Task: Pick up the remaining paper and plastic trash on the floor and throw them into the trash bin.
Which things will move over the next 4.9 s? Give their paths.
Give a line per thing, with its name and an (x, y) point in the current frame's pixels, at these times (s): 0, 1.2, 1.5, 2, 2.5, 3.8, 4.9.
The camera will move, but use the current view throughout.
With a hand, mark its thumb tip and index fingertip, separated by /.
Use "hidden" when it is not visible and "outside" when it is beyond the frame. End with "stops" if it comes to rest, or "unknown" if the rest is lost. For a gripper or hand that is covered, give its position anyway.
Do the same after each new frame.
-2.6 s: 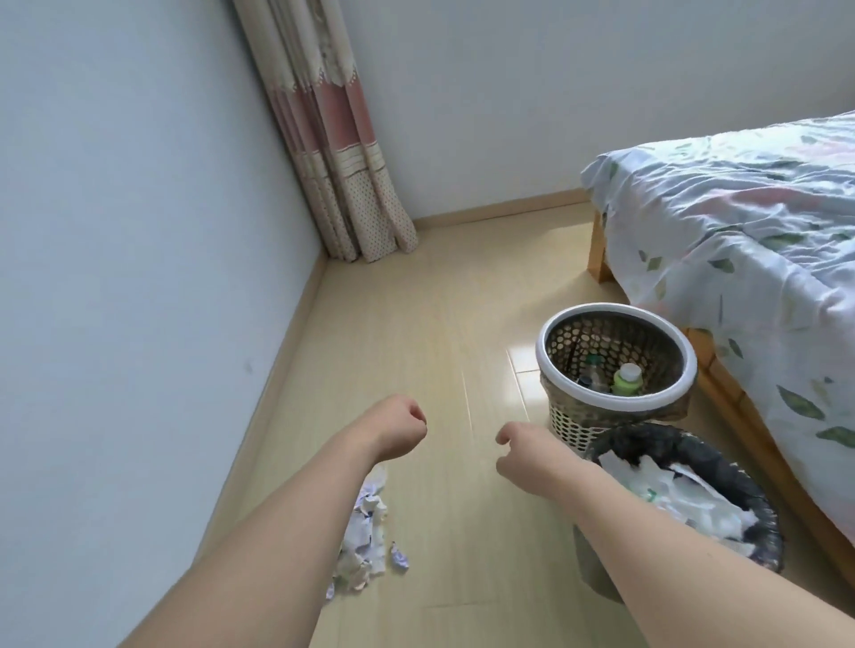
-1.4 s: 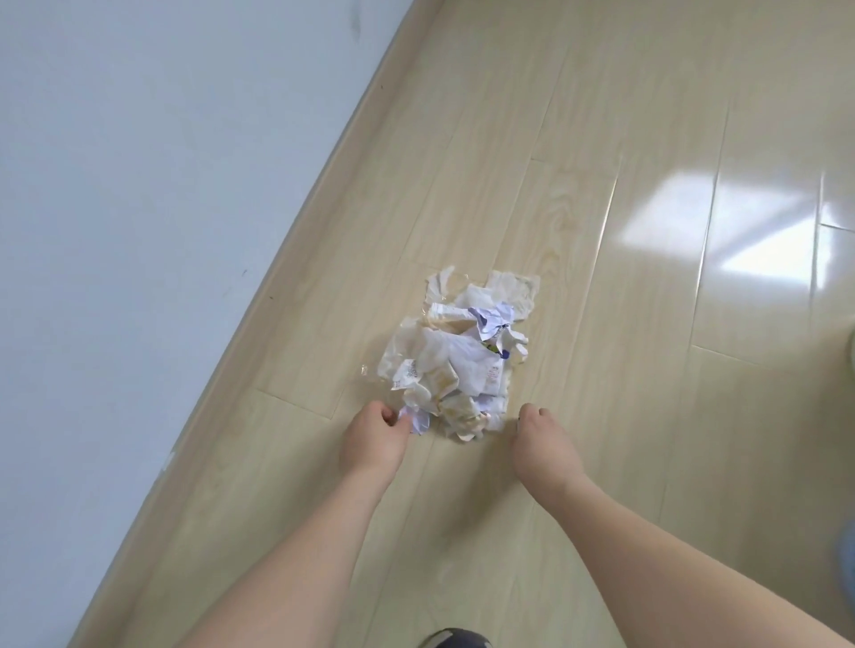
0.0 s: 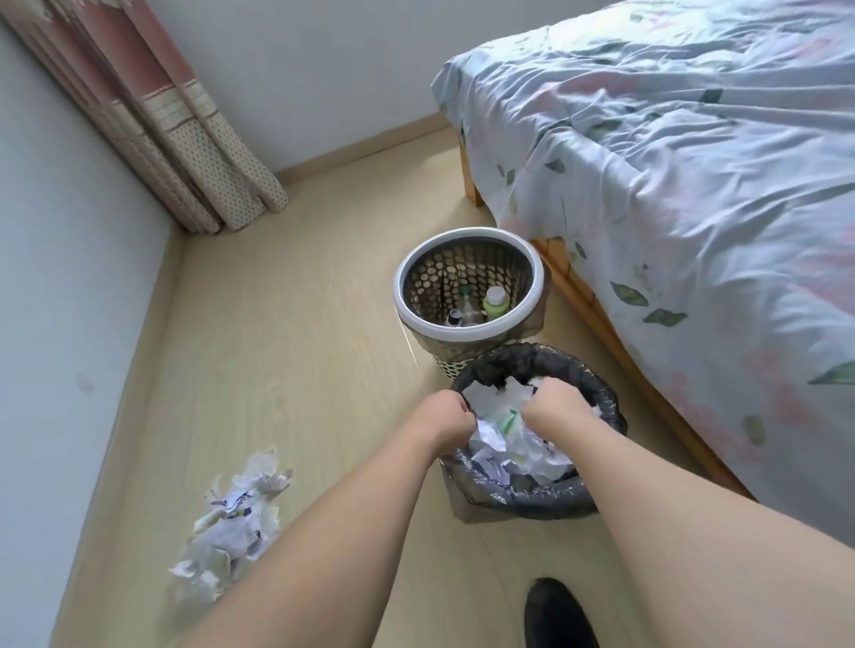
narrow white tissue scrap: (214, 489) (214, 489) (216, 485) (205, 492) (165, 497) hidden hidden
crumpled white paper scrap: (288, 486) (288, 486) (288, 486) (286, 482) (284, 463) hidden hidden
left hand: (459, 420)/(463, 434) (172, 510)/(181, 507) (210, 492)/(207, 490) (199, 490)/(198, 492) (157, 508)/(163, 507) (473, 398)/(489, 398) (173, 515)/(176, 516)
right hand: (541, 409)/(539, 407) (279, 487)/(278, 480) (290, 480)/(288, 470) (271, 475)/(277, 482) (260, 458)/(264, 466) (551, 389)/(547, 392) (275, 468)/(271, 463)

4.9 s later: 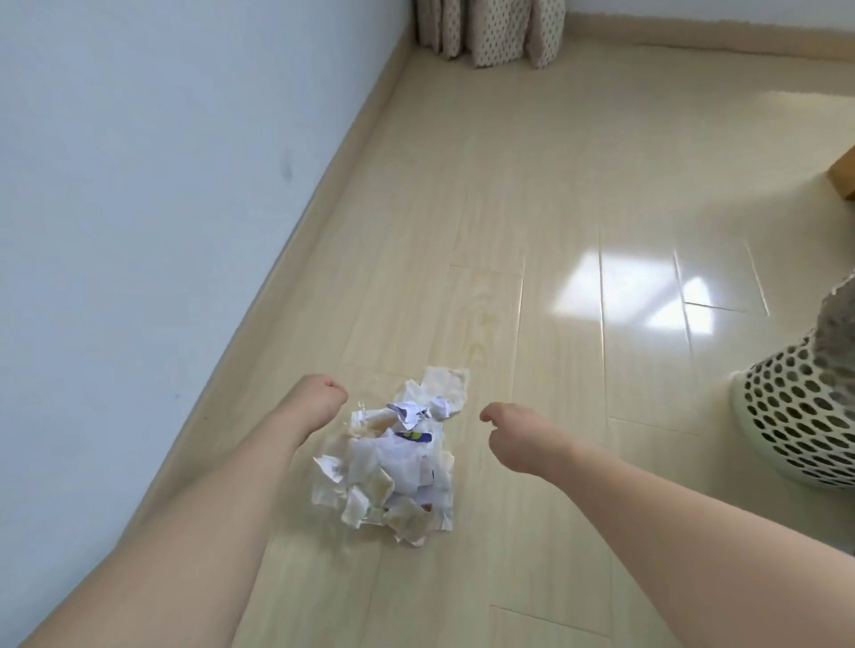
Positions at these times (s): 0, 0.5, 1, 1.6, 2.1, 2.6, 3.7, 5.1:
square off-white tissue: (446, 386) (436, 380) (488, 384) (687, 388) outside hidden hidden hidden
large clear plastic film: (359, 408) (362, 407) (365, 407) (355, 352) outside outside outside hidden
crumpled purple-white paper: (407, 413) (407, 413) (407, 413) (407, 413) (407, 413) (407, 413) (407, 413) (485, 403)
small lavender paper scrap: (440, 408) (440, 408) (497, 419) (535, 431) (535, 431) (535, 431) (535, 431) hidden
left hand: (340, 396)/(344, 401) (352, 402)/(354, 402) (351, 397)/(355, 405) (337, 216)/(359, 261) outside outside outside (483, 398)/(490, 403)
right hand: (502, 428)/(482, 408) (487, 408)/(450, 382) (507, 398)/(506, 397) (792, 366)/(738, 374) outside outside outside (569, 478)/(557, 473)

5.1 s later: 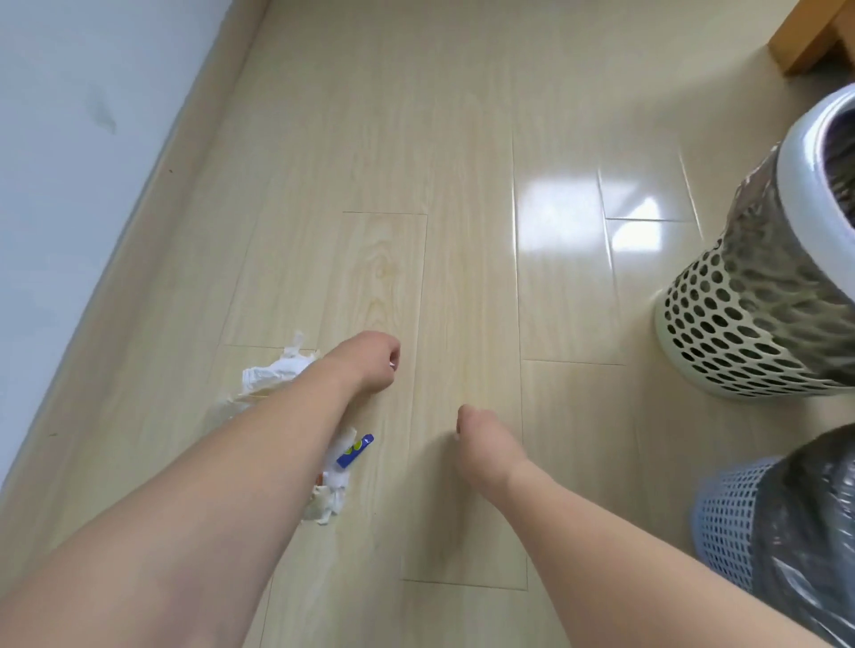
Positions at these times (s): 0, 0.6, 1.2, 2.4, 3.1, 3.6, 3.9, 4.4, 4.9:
crumpled purple-white paper: (393, 363) outside hidden hidden hidden hidden hidden hidden hidden
blue and yellow wrapper: (354, 452) hidden hidden (359, 450) (372, 503) (599, 505) outside outside outside
left hand: (378, 360)/(390, 365) outside outside (219, 507)/(223, 465) (204, 557)/(218, 536) (425, 482)/(453, 481) outside outside (94, 552)/(109, 552)
right hand: (476, 435)/(463, 432) outside outside (366, 460)/(363, 447) (385, 522)/(379, 525) (666, 570)/(663, 571) outside outside (451, 608)/(437, 559)

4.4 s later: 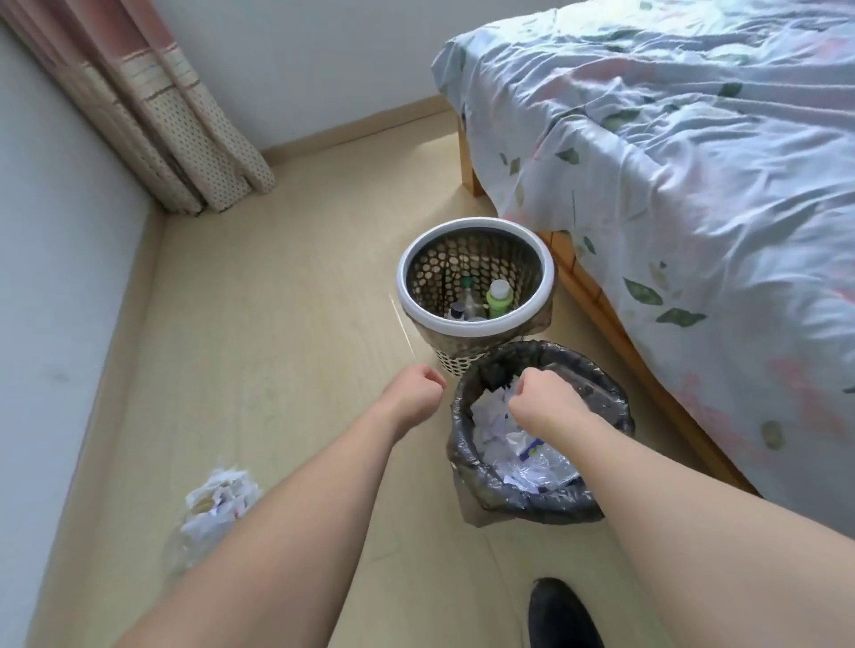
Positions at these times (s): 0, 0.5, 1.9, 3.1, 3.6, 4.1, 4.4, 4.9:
small clear plastic scrap: hidden hidden (194, 576) (130, 546) (394, 425) hidden hidden hidden
stained beige sachet: hidden hidden (260, 565) (293, 495) (481, 422) (525, 437) stops
left hand: (428, 393)/(446, 391) (101, 590)/(109, 585) (187, 591)/(191, 598) (121, 562)/(133, 561) (382, 418)/(395, 422) (477, 407)/(490, 420) (306, 433)/(320, 437) outside
right hand: (524, 396)/(520, 389) (283, 528)/(283, 518) (246, 566)/(241, 559) (251, 500)/(262, 502) (491, 423)/(486, 422) (552, 403)/(550, 404) (427, 443)/(421, 452) (222, 586)/(237, 576)

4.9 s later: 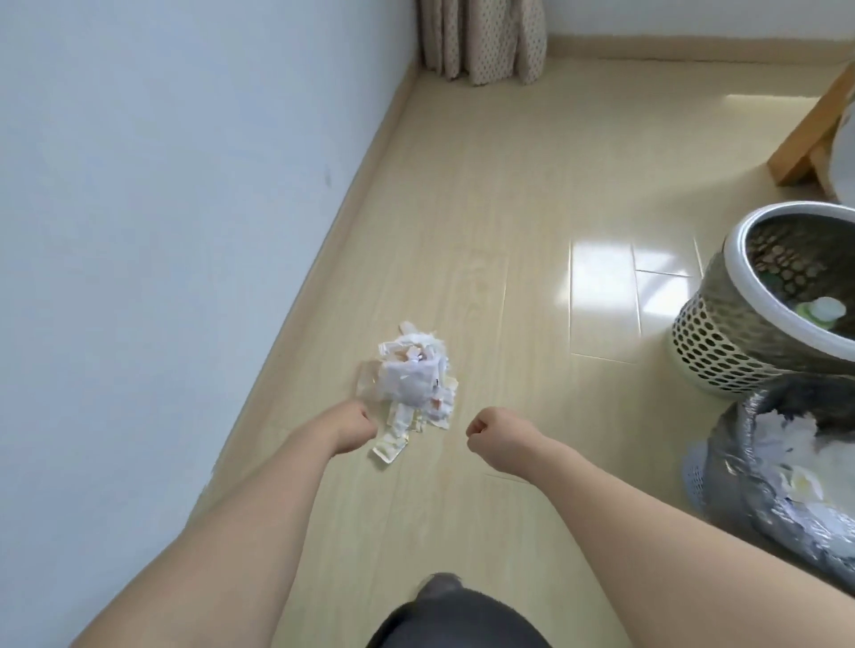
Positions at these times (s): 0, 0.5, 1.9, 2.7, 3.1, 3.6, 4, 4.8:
white and yellow sachet: (389, 448) (384, 451) (395, 460) (612, 356) (811, 483) (811, 483) (811, 483) hidden
small white wrapper: (440, 413) (440, 413) (421, 430) (728, 422) hidden hidden hidden hidden
left hand: (359, 431)/(366, 433) (375, 458)/(368, 459) (370, 453)/(367, 457) (667, 368)/(629, 372) outside (568, 365)/(563, 373) (369, 429)/(371, 429) (390, 434)/(381, 436)
right hand: (487, 439)/(483, 437) (433, 425)/(434, 427) (427, 421)/(427, 429) (779, 445)/(762, 442) outside (668, 436)/(660, 433) (480, 423)/(472, 425) (415, 369)/(418, 352)

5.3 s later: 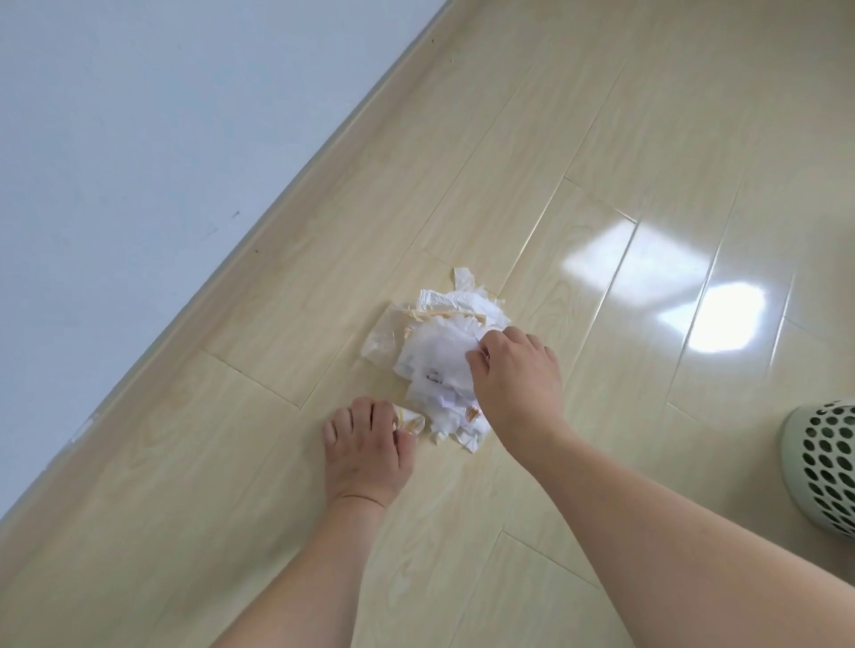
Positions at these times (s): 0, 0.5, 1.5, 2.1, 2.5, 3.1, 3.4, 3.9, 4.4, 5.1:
white and yellow sachet: (407, 421) (408, 418) outside outside outside hidden hidden hidden hidden hidden
large thin white tissue: (442, 353) (483, 355) outside outside outside hidden hidden hidden hidden hidden
clear plastic wrapper: (387, 335) (387, 335) (387, 335) (387, 335) (387, 335) (387, 335) (386, 339) (375, 348) (369, 343) (482, 494)
small translucent white scrap: hidden hidden hidden hidden hidden hidden hidden (434, 370) (457, 398) outside
left hand: (393, 434)/(383, 429) (393, 433)/(382, 428) outside outside outside (353, 384)/(351, 345) (370, 388)/(367, 361) (358, 371)/(353, 369) (356, 375)/(352, 366) (425, 390)/(444, 414)
right hand: (487, 346)/(488, 363) (481, 389)/(495, 409) outside outside outside (551, 456)/(532, 452) (467, 408)/(461, 400) (443, 382)/(436, 390) (473, 407)/(469, 418) outside

